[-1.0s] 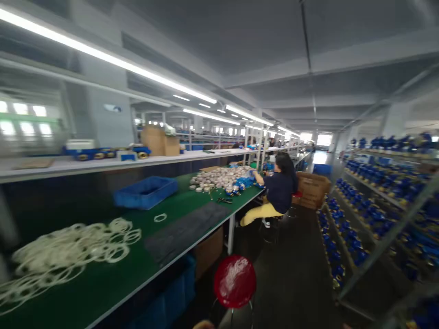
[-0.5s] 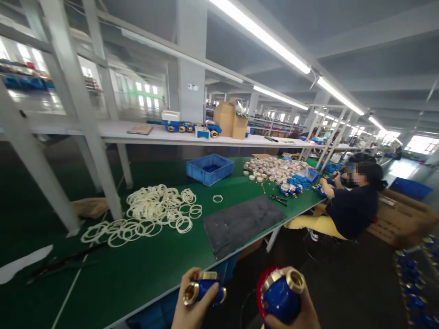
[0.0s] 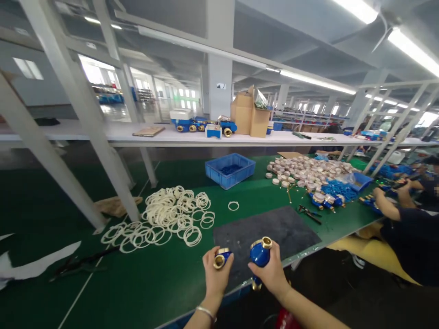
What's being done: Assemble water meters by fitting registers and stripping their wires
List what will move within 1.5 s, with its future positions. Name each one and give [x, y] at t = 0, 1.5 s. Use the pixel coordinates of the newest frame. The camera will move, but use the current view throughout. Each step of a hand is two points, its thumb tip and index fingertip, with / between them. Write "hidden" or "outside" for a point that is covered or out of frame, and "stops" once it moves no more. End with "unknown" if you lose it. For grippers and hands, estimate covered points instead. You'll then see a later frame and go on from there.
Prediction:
blue and brass water meter body: [260, 254] [247, 242]
left hand: [230, 254]/[221, 247] [211, 263]/[218, 248]
right hand: [254, 262]/[266, 241] [246, 258]/[250, 232]

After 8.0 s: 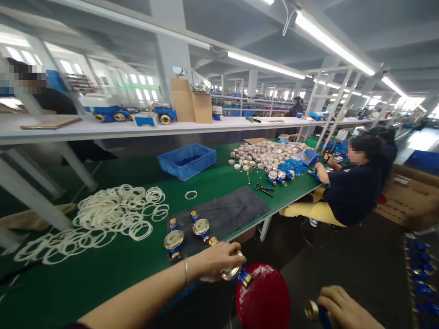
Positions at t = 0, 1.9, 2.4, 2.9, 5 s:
blue and brass water meter body: [232, 271] hidden hidden hidden [212, 214]

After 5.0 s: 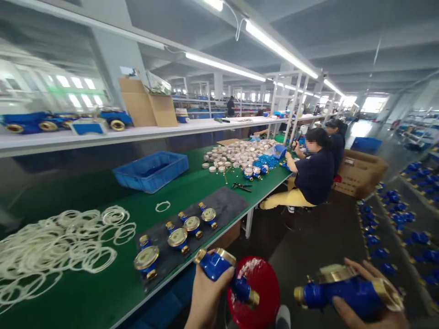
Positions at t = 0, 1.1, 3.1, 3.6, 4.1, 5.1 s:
blue and brass water meter body: [221, 271] [212, 193] hidden hidden [224, 197] [224, 197]
blue and brass water meter body: [345, 292] [225, 188] hidden hidden [231, 182] [231, 182]
round register with wire: hidden hidden [230, 165] [232, 163] [241, 186] [246, 188]
left hand: [231, 265]/[213, 251] [215, 190]/[208, 189] unknown
right hand: [327, 273]/[337, 252] [223, 192]/[225, 183] [227, 165]/[229, 163] [232, 168]/[232, 159] [243, 194]/[244, 181] [247, 194]/[250, 186]

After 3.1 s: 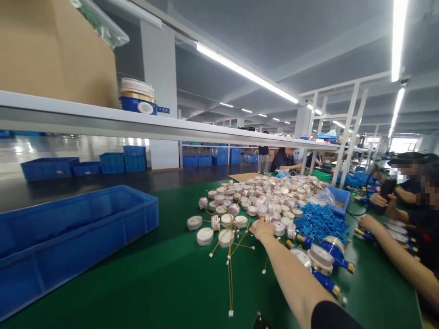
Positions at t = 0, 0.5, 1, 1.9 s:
round register with wire: [259, 226] [291, 268] hidden hidden
right hand: [252, 225]/[257, 219] [302, 316]/[288, 238] unknown

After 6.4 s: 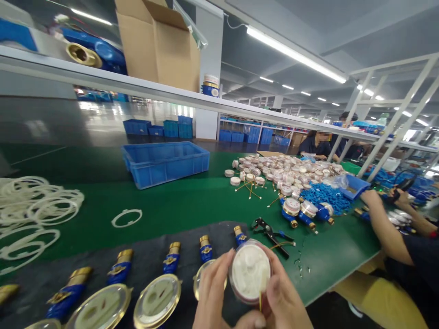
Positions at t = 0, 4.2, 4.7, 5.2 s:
round register with wire: [235, 181] [228, 178] [224, 197] outside
right hand: [276, 279]/[257, 249] [227, 183]/[228, 179] unknown

